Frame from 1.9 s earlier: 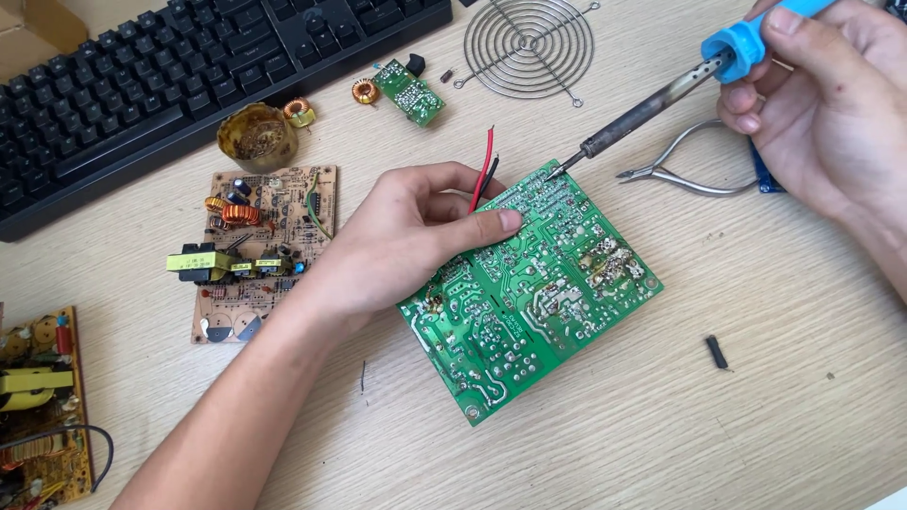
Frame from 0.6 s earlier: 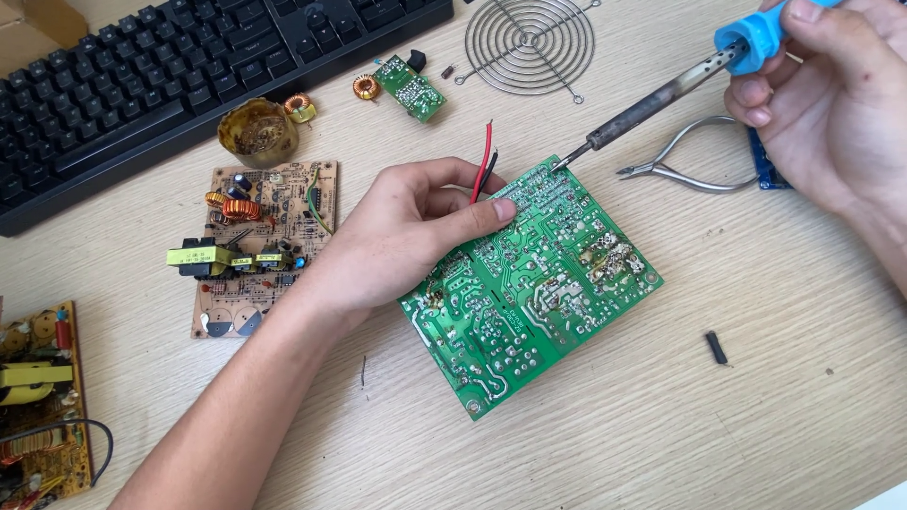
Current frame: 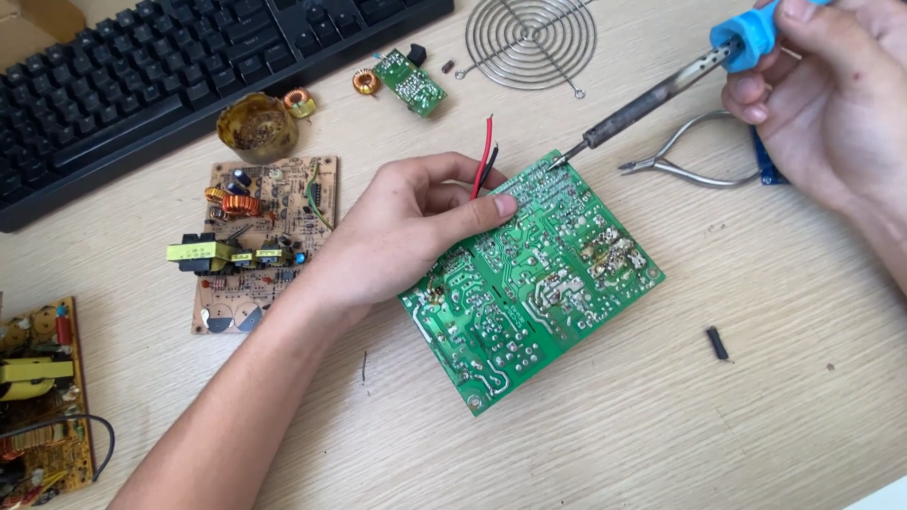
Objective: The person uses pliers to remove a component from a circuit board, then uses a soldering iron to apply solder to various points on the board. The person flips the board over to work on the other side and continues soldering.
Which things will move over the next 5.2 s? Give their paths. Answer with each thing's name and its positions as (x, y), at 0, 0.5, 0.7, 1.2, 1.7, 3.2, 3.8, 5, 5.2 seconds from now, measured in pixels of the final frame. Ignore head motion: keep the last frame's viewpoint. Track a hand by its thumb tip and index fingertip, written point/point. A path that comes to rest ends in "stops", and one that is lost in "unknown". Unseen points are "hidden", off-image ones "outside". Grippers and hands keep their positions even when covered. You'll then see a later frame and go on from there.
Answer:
soldering iron with blue handle: (723, 52) (720, 55) (727, 48) (719, 54) (718, 56) (726, 71) (714, 79) (727, 69) (740, 58)
right hand: (778, 14)/(785, 23) (776, 7)/(763, 19) (781, 5)/(766, 20) (776, 8)/(758, 23) (774, 8)/(760, 19) (778, 20)/(757, 31) (764, 27)/(747, 42) (779, 19)/(758, 29) (795, 7)/(772, 27)

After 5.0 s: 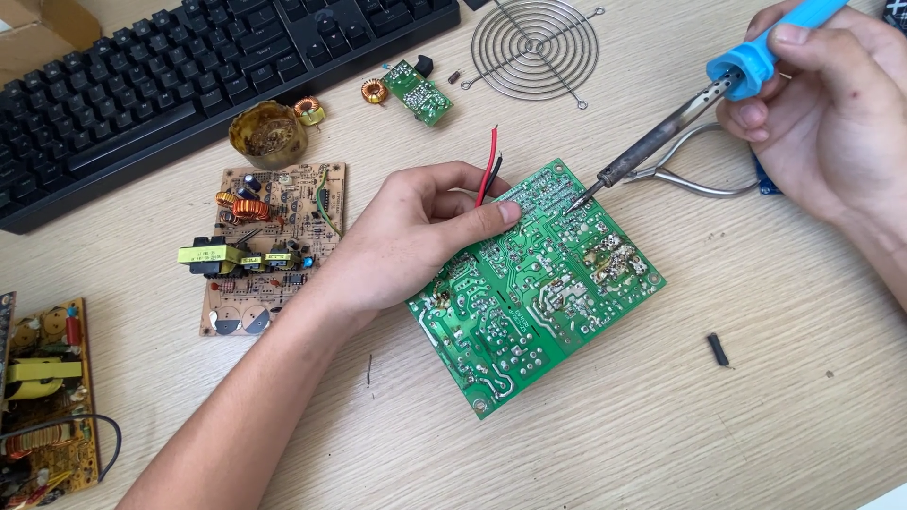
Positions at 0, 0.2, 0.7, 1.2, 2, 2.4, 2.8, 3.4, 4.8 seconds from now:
large green circuit board with red and black wires: (534, 286) (534, 286) (533, 286) (533, 287) (535, 286) (533, 286) (534, 287) (531, 279) (528, 193)
soldering iron with blue handle: (726, 82) (738, 72) (718, 87) (721, 85) (732, 78) (755, 72) (748, 81) (787, 55) (848, 18)
left hand: (515, 211)/(517, 201) (516, 211)/(517, 204) (515, 212)/(516, 203) (515, 210)/(518, 202) (515, 211)/(517, 202) (516, 211)/(518, 202) (514, 210)/(517, 202) (506, 208)/(506, 181) (484, 158)/(472, 135)
right hand: (775, 35)/(755, 45) (790, 24)/(769, 42) (770, 38)/(746, 50) (771, 36)/(750, 48) (785, 26)/(759, 45) (813, 18)/(783, 36) (801, 30)/(773, 44) (847, 2)/(816, 17) outside/(872, 48)

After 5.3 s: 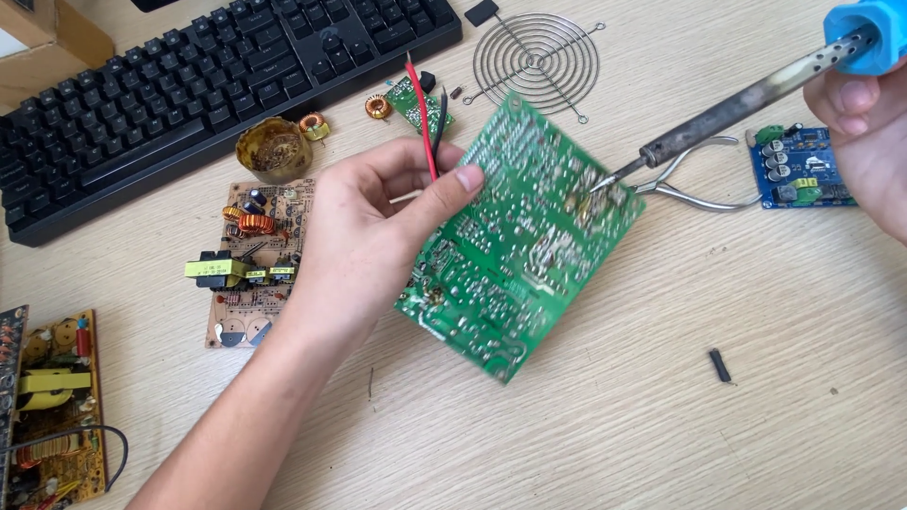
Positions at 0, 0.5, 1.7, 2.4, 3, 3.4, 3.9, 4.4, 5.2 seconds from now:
large green circuit board with red and black wires: (516, 237) (504, 309) (505, 307) (507, 304) (507, 304) (508, 306) (506, 304) (506, 305) (510, 286)
soldering iron with blue handle: (850, 45) (759, 110) (735, 111) (725, 108) (724, 111) (717, 116) (719, 112) (720, 113) (742, 100)
left hand: (479, 175)/(471, 177) (489, 236)/(501, 230) (485, 232)/(502, 227) (486, 231)/(498, 227) (486, 232)/(498, 229) (486, 229)/(497, 230) (487, 231)/(498, 230) (487, 231)/(499, 227) (478, 216)/(482, 215)
right hand: outside/(873, 64) (823, 65)/(793, 62) (796, 66)/(767, 62) (780, 62)/(755, 64) (778, 67)/(753, 69) (773, 69)/(747, 72) (773, 66)/(751, 70) (775, 66)/(753, 71) (800, 54)/(773, 62)

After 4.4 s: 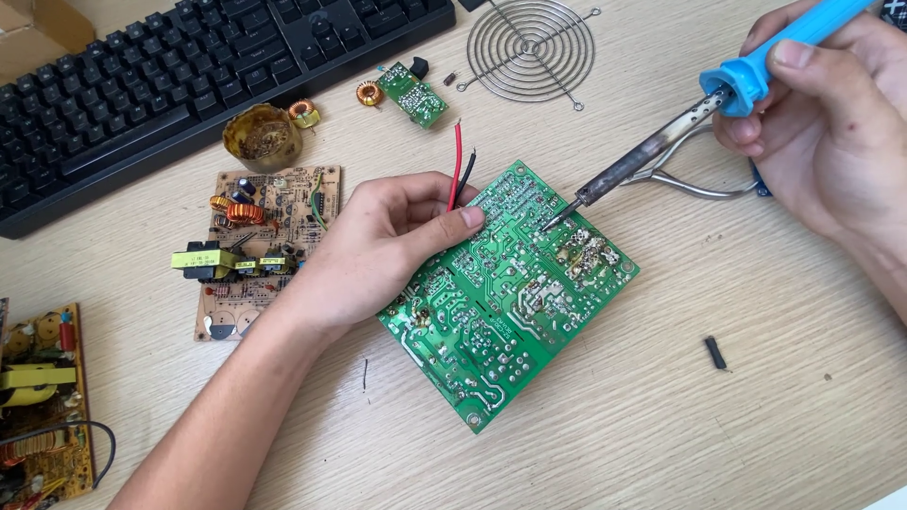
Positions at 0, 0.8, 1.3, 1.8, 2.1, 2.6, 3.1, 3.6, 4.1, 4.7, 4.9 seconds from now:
large green circuit board with red and black wires: (503, 293) (507, 274) (508, 264) (508, 263) (509, 264) (509, 263) (510, 264) (509, 263) (512, 252) (505, 233) (504, 234)
soldering iron with blue handle: (719, 98) (741, 85) (674, 167) (682, 155) (642, 198) (629, 202) (630, 202) (631, 202) (663, 175) (708, 115) (712, 116)
left hand: (483, 218)/(495, 215) (474, 204)/(478, 202) (470, 195)/(476, 187) (473, 195)/(478, 193) (473, 194)/(476, 193) (473, 196)/(478, 193) (473, 195)/(479, 195) (473, 195)/(477, 192) (474, 189)/(489, 193) (457, 184)/(465, 196) (459, 182)/(466, 193)
right hand: (775, 49)/(752, 56) (800, 36)/(772, 46) (726, 122)/(691, 115) (737, 108)/(700, 108) (684, 157)/(653, 151) (671, 159)/(641, 161) (672, 161)/(642, 156) (675, 160)/(645, 158) (705, 126)/(670, 130) (759, 61)/(727, 79) (764, 61)/(726, 75)

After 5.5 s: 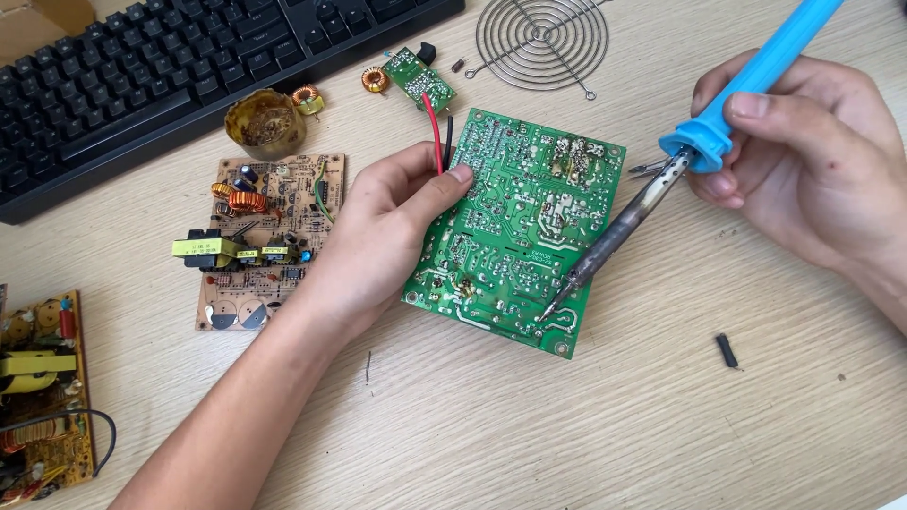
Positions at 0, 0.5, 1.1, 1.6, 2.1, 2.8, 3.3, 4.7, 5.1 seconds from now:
large green circuit board with red and black wires: (516, 231) (517, 231) (518, 230) (517, 231) (516, 231) (517, 230) (516, 231) (514, 213) (535, 205)
soldering iron with blue handle: (683, 157) (674, 163) (675, 161) (675, 162) (675, 160) (682, 157) (688, 157) (756, 90) (748, 111)
left hand: (470, 172)/(491, 166) (470, 171)/(491, 167) (470, 171)/(491, 167) (470, 171)/(492, 167) (470, 171)/(492, 168) (471, 172)/(491, 168) (471, 172)/(492, 169) (559, 378)/(425, 124) (550, 353)/(454, 134)
right hand: (733, 104)/(698, 111) (720, 111)/(689, 119) (722, 110)/(691, 114) (721, 116)/(689, 117) (716, 111)/(694, 116) (726, 110)/(697, 113) (734, 106)/(703, 111) (825, 39)/(775, 46) (813, 50)/(768, 61)

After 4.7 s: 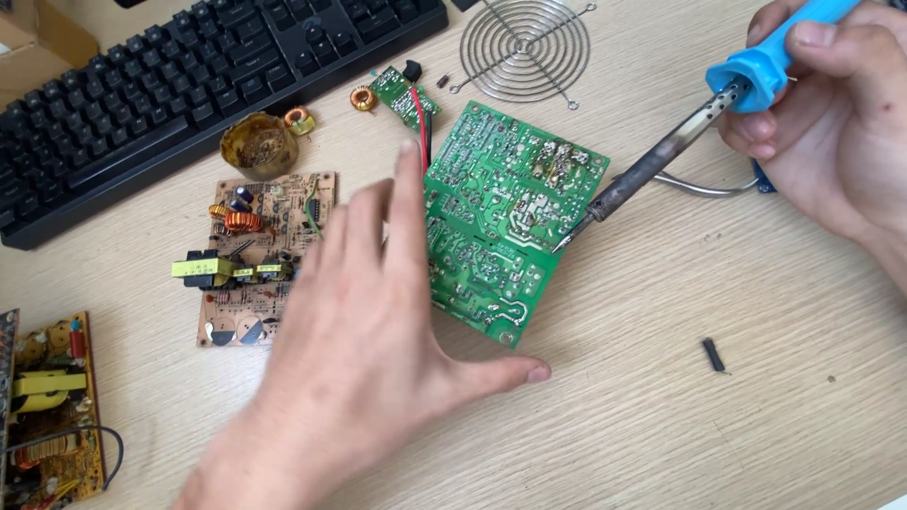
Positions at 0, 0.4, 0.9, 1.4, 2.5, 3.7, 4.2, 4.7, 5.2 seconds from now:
large green circuit board with red and black wires: (496, 220) (517, 210) (586, 302) (586, 297) (585, 284) (581, 284) stops
soldering iron with blue handle: (734, 89) (726, 110) (754, 105) (667, 167) (642, 145) (644, 146) (640, 149) stops
left hand: (546, 381)/(403, 137) (535, 356)/(432, 145) (459, 335)/(435, 214) (489, 358)/(486, 314) (485, 307)/(477, 289) (484, 298)/(479, 301) stops
right hand: (798, 38)/(752, 45) (786, 49)/(745, 60) (805, 45)/(773, 51) (715, 121)/(688, 115) (702, 114)/(677, 97) (699, 113)/(676, 101) (697, 116)/(674, 106) stops

